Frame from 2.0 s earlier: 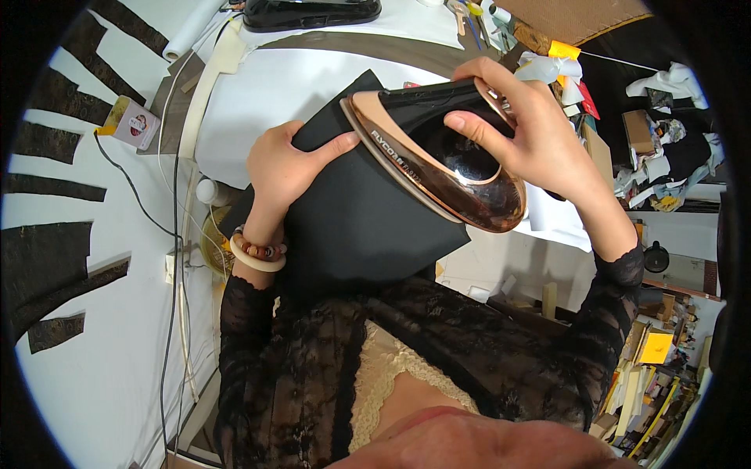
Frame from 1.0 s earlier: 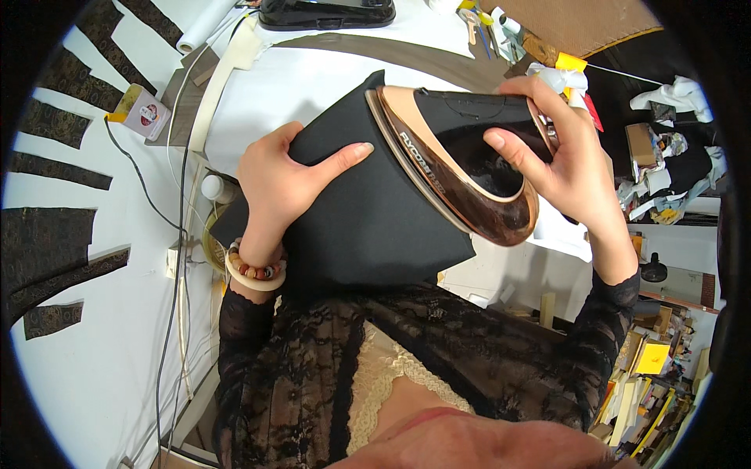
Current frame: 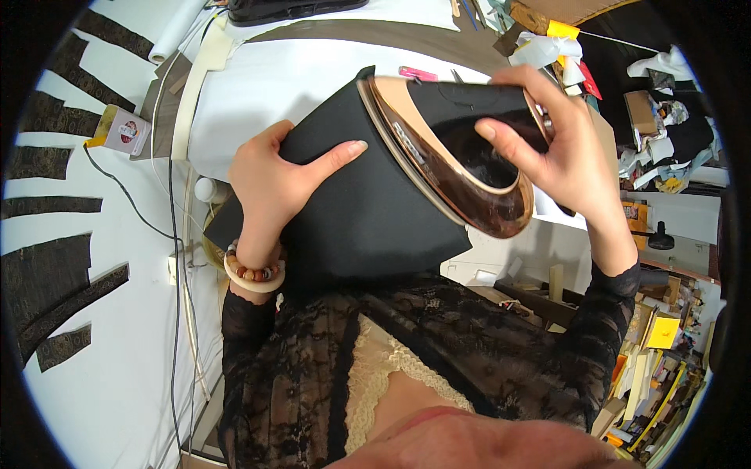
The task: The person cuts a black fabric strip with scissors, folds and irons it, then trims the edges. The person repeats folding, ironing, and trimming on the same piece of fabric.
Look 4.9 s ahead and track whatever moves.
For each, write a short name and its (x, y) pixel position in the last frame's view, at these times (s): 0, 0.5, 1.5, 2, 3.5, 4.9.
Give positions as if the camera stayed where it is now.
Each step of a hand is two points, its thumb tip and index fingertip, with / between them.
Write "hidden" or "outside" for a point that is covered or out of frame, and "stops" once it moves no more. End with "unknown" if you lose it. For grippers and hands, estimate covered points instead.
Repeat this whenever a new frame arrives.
black and copper iron: (455, 147) (477, 182) (508, 189) (508, 228) outside outside
black fabric-covered panel: (358, 199) (361, 199) (368, 206) (371, 204) (288, 130) (403, 256)
left hand: (349, 147)/(305, 149) (349, 148)/(307, 150) (341, 128)/(320, 130) (349, 135)/(323, 135) (251, 96)/(199, 125) (409, 209)/(369, 195)
right hand: (487, 134)/(498, 94) (500, 165)/(511, 133) (510, 177)/(526, 151) (513, 227)/(527, 197) outside (404, 179)/(422, 194)

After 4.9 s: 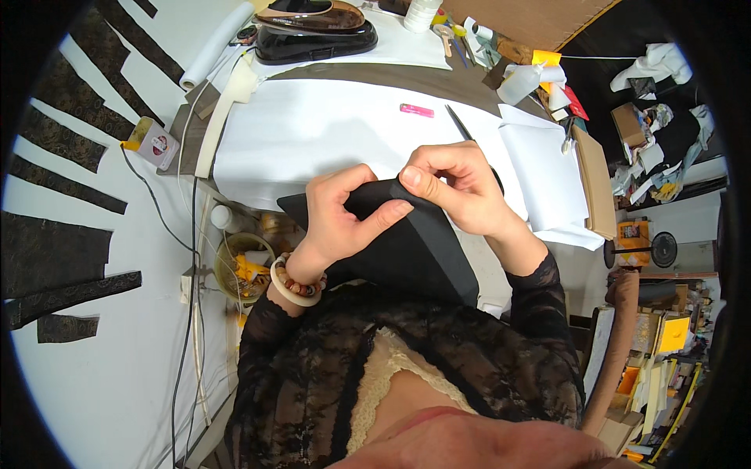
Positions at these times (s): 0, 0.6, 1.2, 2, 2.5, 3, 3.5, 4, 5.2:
black fabric-covered panel: (405, 246) (398, 235) (408, 237) (406, 240) (397, 233) (403, 239) (390, 239) (365, 217) (361, 210)
left hand: (408, 207)/(374, 199) (398, 210)/(364, 199) (401, 204)/(358, 204) (407, 207)/(361, 208) (388, 207)/(354, 210) (384, 204)/(351, 202) (357, 171)/(329, 193) (276, 96)/(289, 145) (376, 205)/(373, 116)
right hand: (401, 174)/(417, 192) (387, 167)/(397, 192) (417, 177)/(398, 182) (391, 181)/(402, 193) (381, 177)/(394, 198) (370, 179)/(381, 187) (360, 211)/(369, 195) (392, 129)/(369, 143) (398, 218)/(405, 203)

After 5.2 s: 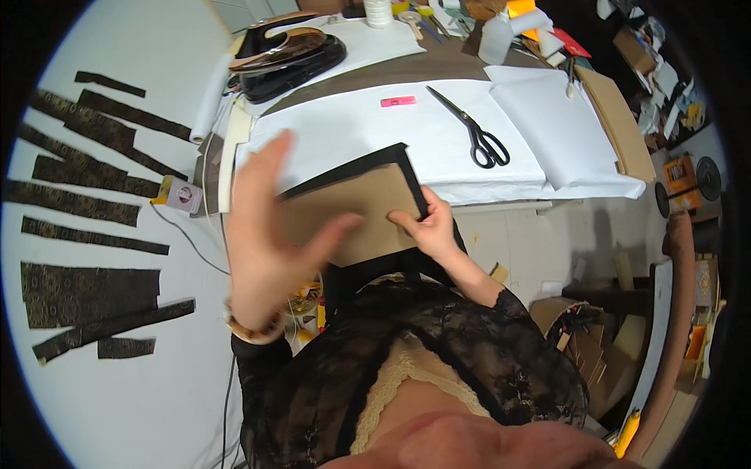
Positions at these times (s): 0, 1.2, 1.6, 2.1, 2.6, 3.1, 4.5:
black fabric-covered panel: (358, 211) (355, 218) (360, 218) (362, 217) (314, 232) (145, 194) (223, 70)
black tailor's scissors: (472, 127) (469, 125) (458, 160) (451, 201) (429, 205) (380, 218) (323, 228)
left hand: (332, 204)/(292, 133) (346, 156)/(350, 145) (353, 155)/(354, 151) (356, 171)/(353, 155) (275, 227)/(275, 203) (124, 244)/(89, 245) (205, 131)/(183, 128)
right hand: (394, 211)/(399, 195) (482, 151)/(486, 130) (479, 211)/(479, 195) (495, 251)/(458, 247) (487, 258)/(440, 249) (464, 275)/(396, 250) (424, 286)/(374, 281)

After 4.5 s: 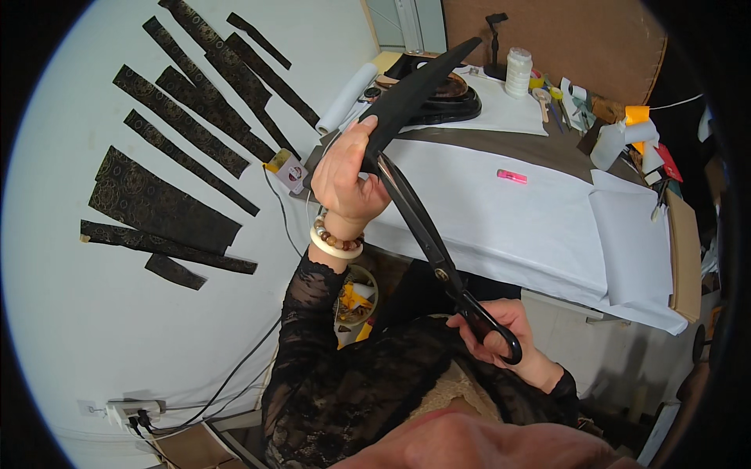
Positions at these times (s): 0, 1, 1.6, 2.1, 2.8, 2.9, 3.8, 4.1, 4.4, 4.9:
black fabric-covered panel: (405, 100) (382, 112) (424, 199) (466, 273) (476, 280) (476, 280) (480, 289) (479, 289) (478, 289) (493, 295)
black tailor's scissors: (440, 267) (433, 258) (553, 238) stops
left hand: (367, 140)/(357, 131) (370, 141)/(364, 124) (392, 160)/(406, 132) (471, 260)/(481, 249) (492, 265)/(487, 266) (493, 266)/(487, 267) (501, 279)/(497, 280) (501, 280)/(499, 279) (498, 281)/(498, 280) (493, 301)/(512, 269)
right hand: (493, 341)/(449, 323) (473, 327)/(451, 318) (552, 272)/(567, 259) (471, 272)/(490, 254) (502, 283)/(509, 275) (503, 284)/(510, 276) (517, 287)/(514, 282) (515, 285)/(512, 281) (513, 287)/(511, 283) (504, 300)/(504, 282)

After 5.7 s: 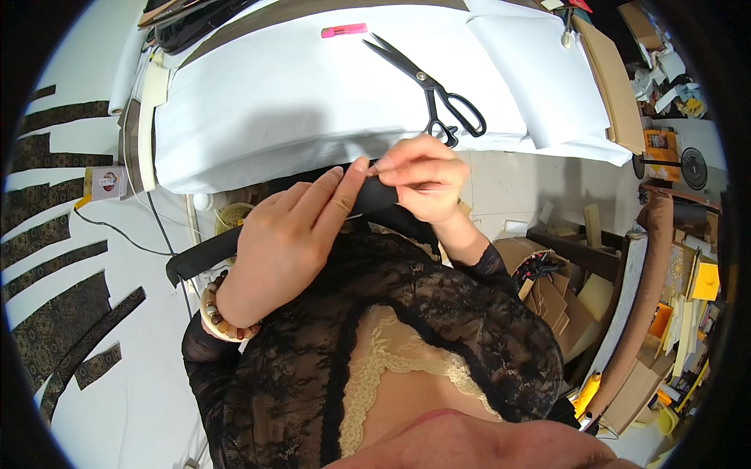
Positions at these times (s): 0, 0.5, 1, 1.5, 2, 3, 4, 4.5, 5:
black fabric-covered panel: (364, 199) (265, 268) (273, 242) (301, 180) (249, 251) (193, 289) (124, 176) (123, 91) (85, 93)
left hand: (320, 214)/(361, 163) (266, 251)/(270, 239) (267, 248)/(270, 224) (211, 269)/(158, 182) (239, 238)/(229, 215) (223, 272)/(197, 263) (143, 274)/(115, 260) (141, 233)/(161, 173) (118, 130)/(103, 107)
right hand: (382, 191)/(382, 176) (291, 241)/(283, 224) (292, 225)/(286, 213) (440, 102)/(418, 92) (252, 181)/(213, 118) (202, 300)/(144, 315) (209, 65)/(172, 110) (166, 48)/(164, 27) outside

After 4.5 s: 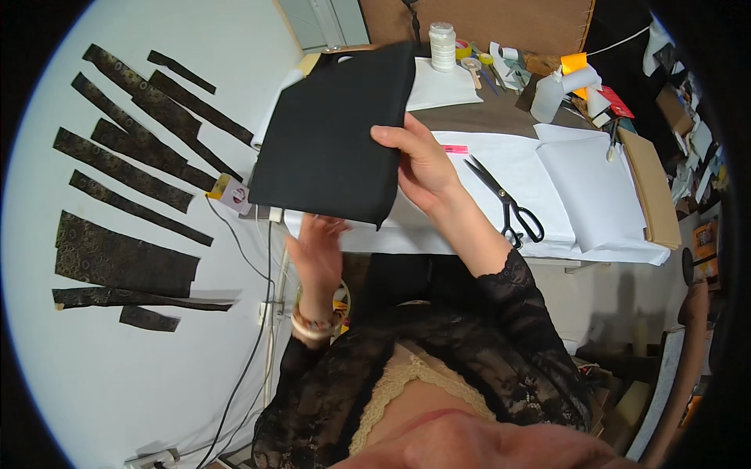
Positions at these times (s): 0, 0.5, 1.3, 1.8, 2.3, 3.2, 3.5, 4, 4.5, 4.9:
black and copper iron: (344, 75) (344, 75) (399, 55) (432, 118) (467, 146) (424, 130) (434, 130) (458, 115) (523, 101) (476, 135)
black fabric-covered panel: (334, 135) (269, 113) (270, 100) (274, 112) (298, 106) (317, 114) (325, 117) (331, 123) (343, 134) (346, 133)
left hand: (292, 233)/(322, 202) (291, 157)/(280, 134) (312, 139)/(290, 118) (331, 163)/(309, 126) (305, 143)/(305, 113) (342, 146)/(358, 126) (349, 147)/(369, 132) (355, 168)/(362, 146) (329, 200)/(332, 163) (343, 201)/(346, 168)
right hand: (377, 127)/(366, 109) (371, 37)/(378, 27) (442, 20)/(438, 14) (473, 96)/(475, 81) (531, 127)/(517, 122) (463, 130)/(480, 79) (470, 130)/(491, 81) (491, 106)/(512, 69) (569, 85)/(568, 87) (515, 139)/(535, 99)

